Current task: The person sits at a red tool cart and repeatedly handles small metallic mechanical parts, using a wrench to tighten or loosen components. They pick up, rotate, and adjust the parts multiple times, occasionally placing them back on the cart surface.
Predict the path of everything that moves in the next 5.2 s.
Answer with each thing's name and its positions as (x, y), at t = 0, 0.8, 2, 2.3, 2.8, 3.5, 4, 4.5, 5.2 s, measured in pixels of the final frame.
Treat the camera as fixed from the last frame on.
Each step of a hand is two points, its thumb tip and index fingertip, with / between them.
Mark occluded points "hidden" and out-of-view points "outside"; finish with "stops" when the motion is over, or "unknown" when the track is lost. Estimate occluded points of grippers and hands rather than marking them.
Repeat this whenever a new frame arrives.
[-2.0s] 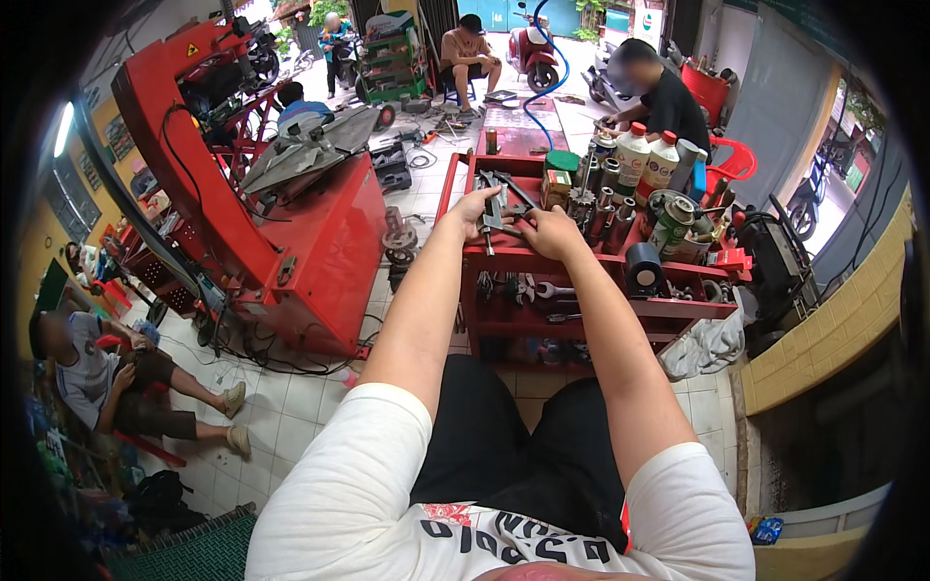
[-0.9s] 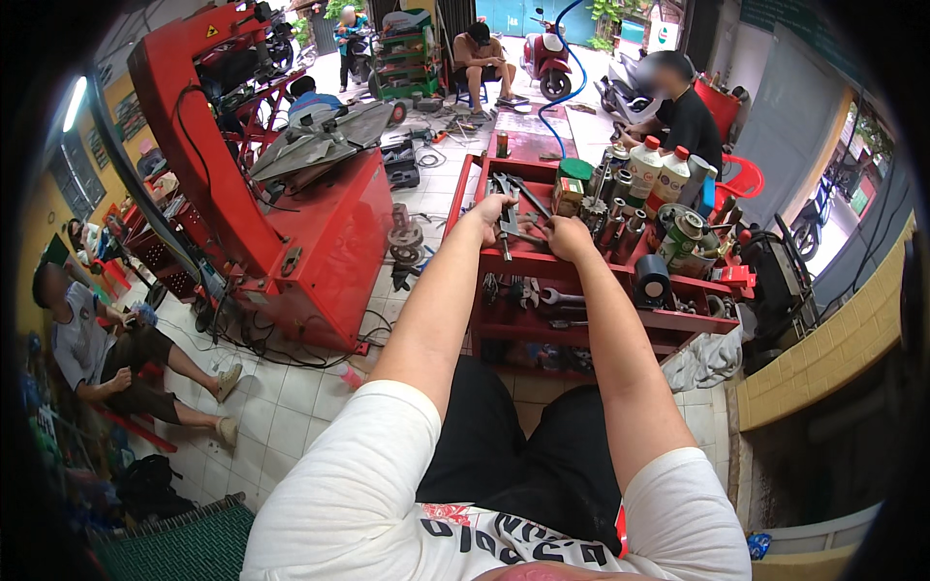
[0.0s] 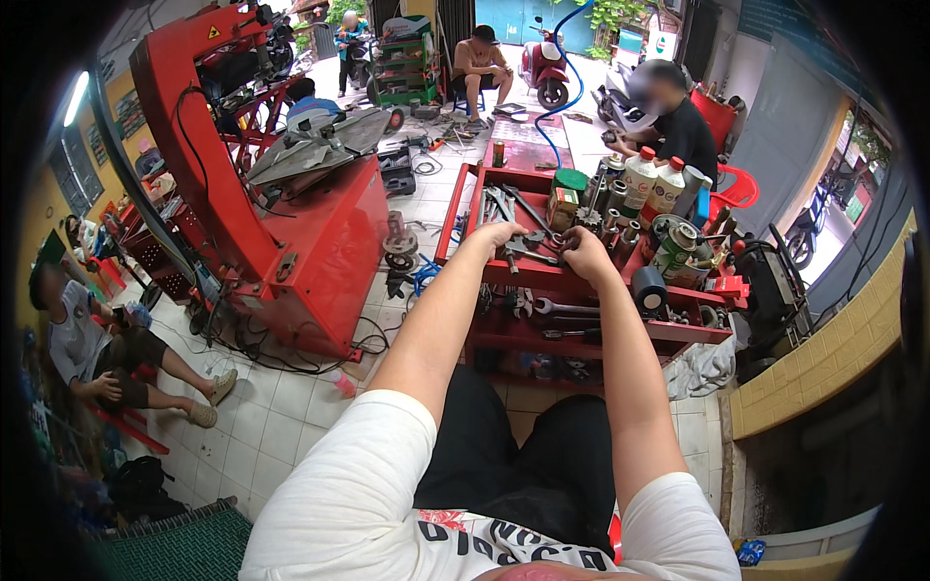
grey metal chain breaker tool: (514, 247) (506, 241) (506, 238) (507, 237) (510, 238) (485, 240) (481, 249) (484, 252) (512, 337)
left hand: (529, 229)/(527, 238) (520, 206)/(523, 219) (515, 197)/(516, 213) (513, 197)/(514, 211) (518, 196)/(522, 207) (478, 191)/(497, 202) (491, 201)/(505, 207) (496, 208)/(509, 217) (523, 249)/(547, 242)
right hand: (565, 252)/(565, 239) (560, 236)/(565, 221) (569, 241)/(563, 215) (566, 240)/(565, 216) (568, 225)/(578, 214) (538, 191)/(534, 196) (525, 202)/(522, 208) (505, 250)/(514, 250) (519, 360)/(529, 351)

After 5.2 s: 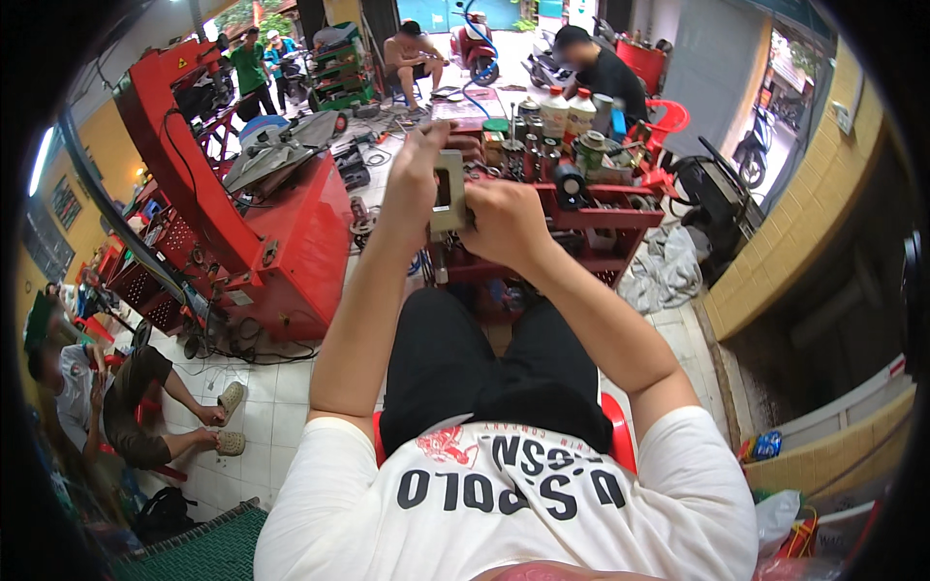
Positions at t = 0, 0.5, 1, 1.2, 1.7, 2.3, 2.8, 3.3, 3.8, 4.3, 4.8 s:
grey metal chain breaker tool: (450, 193) (492, 88) (497, 98) (498, 92) (483, 110) (498, 119) (486, 126) (474, 145) stops
left hand: (438, 124)/(458, 129) (513, 126)/(490, 115) (489, 154)/(479, 161) (486, 152)/(474, 168) (461, 132)/(471, 155) (479, 122)/(474, 135) (461, 144)/(448, 135) (449, 157)/(440, 166) (450, 158)/(440, 158) (447, 156)/(440, 159) (451, 155)/(441, 165)
right hand: (463, 218)/(467, 207) (481, 122)/(495, 91) (493, 123)/(503, 107) (494, 110)/(504, 99) (471, 130)/(478, 128) (475, 128)/(479, 137) (478, 143)/(485, 146) (466, 164)/(472, 163) (464, 166)/(470, 168) stops

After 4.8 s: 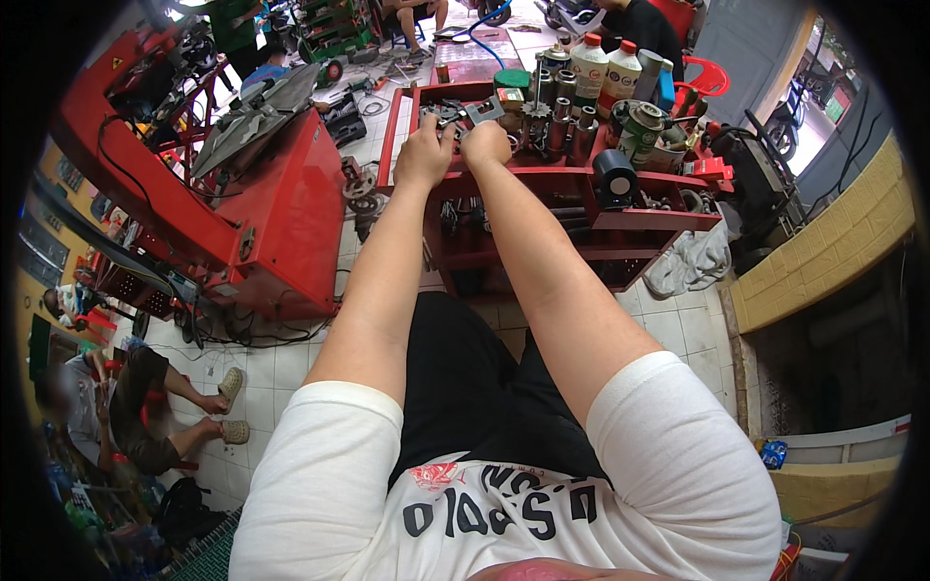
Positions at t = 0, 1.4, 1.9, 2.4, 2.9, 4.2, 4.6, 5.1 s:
grey metal chain breaker tool: (482, 112) (476, 113) (475, 114) (474, 119) (469, 116) (485, 113) (473, 114) (463, 122)
left hand: (449, 122)/(437, 134) (449, 126)/(435, 134) (451, 125)/(439, 136) (451, 125)/(437, 142) (464, 132)/(441, 145) (456, 147)/(447, 144) (454, 144)/(439, 133) (457, 139)/(444, 116)

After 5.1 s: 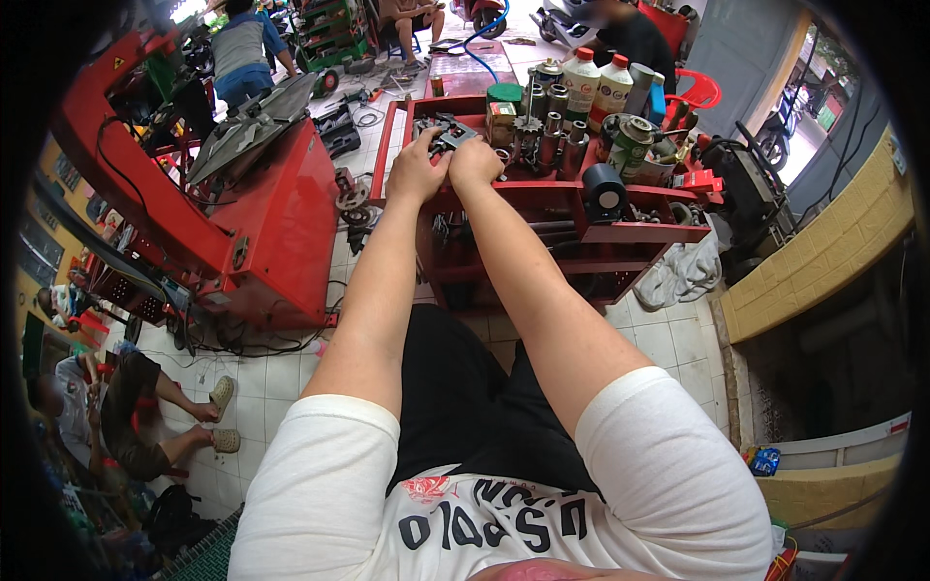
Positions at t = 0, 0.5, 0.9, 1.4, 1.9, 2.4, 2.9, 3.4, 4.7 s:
left hand: (450, 153)/(438, 130) (448, 151)/(441, 139) (442, 141)/(440, 139) (444, 142)/(443, 134) (445, 146)/(441, 139) (454, 161)/(442, 160) (453, 160)/(438, 162) (449, 164)/(437, 166) (448, 173)/(449, 167)
right hand: (463, 149)/(481, 142) (459, 151)/(479, 150) (474, 147)/(483, 150) (471, 154)/(490, 152) (466, 158)/(492, 153) (458, 160)/(496, 154) (454, 160)/(497, 153) (462, 143)/(473, 140) (465, 150)/(465, 155)

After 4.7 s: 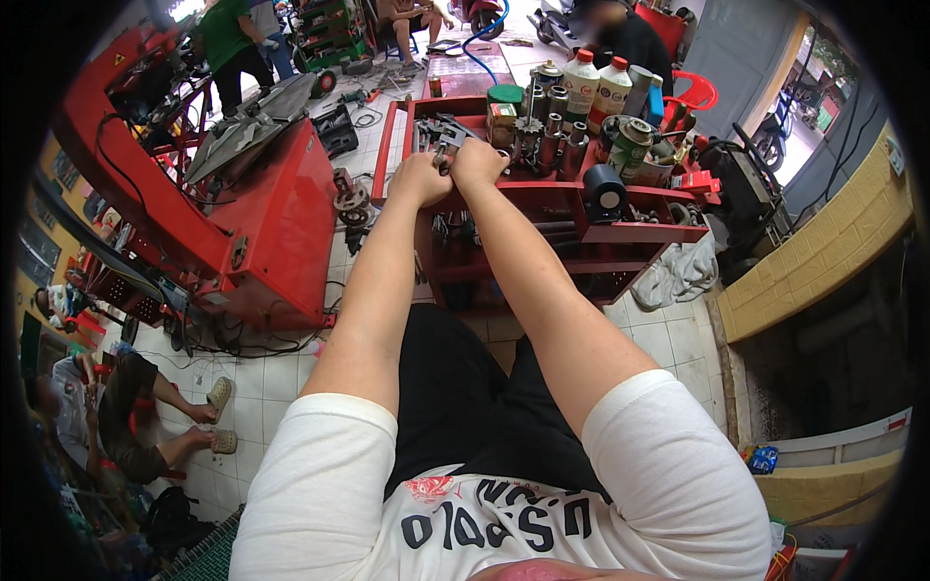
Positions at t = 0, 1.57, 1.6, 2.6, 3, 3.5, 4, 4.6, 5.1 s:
grey metal chain breaker tool: (453, 137) (494, 120) (493, 120) (447, 139) (438, 137) (443, 143) (464, 120) (476, 126) (477, 126)
left hand: (450, 174)/(450, 168) (456, 176)/(444, 175) (456, 176)/(444, 174) (455, 175)/(446, 170) (441, 137)/(425, 130) (432, 138)/(430, 137) (424, 135)/(418, 139) (439, 138)/(432, 148) (443, 141)/(433, 144)
right hand: (466, 151)/(465, 156) (479, 125)/(479, 136) (479, 125)/(479, 136) (443, 139)/(467, 155) (446, 151)/(465, 159) (444, 155)/(464, 160) (452, 145)/(470, 142) (463, 146)/(478, 144) (462, 146)/(478, 144)

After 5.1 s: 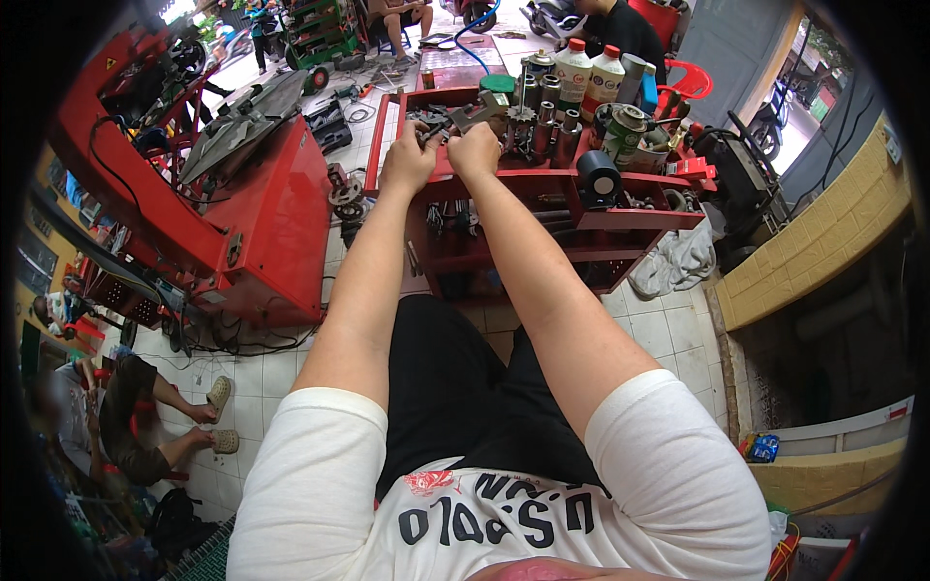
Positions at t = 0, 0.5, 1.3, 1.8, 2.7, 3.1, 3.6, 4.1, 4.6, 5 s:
right hand: (454, 137)/(469, 134) (452, 135)/(469, 135) (452, 138)/(472, 136) (454, 138)/(473, 134) (453, 139)/(475, 137) (455, 140)/(476, 136) (458, 141)/(476, 135) (456, 143)/(497, 119) (453, 144)/(492, 123) (453, 143)/(484, 129)

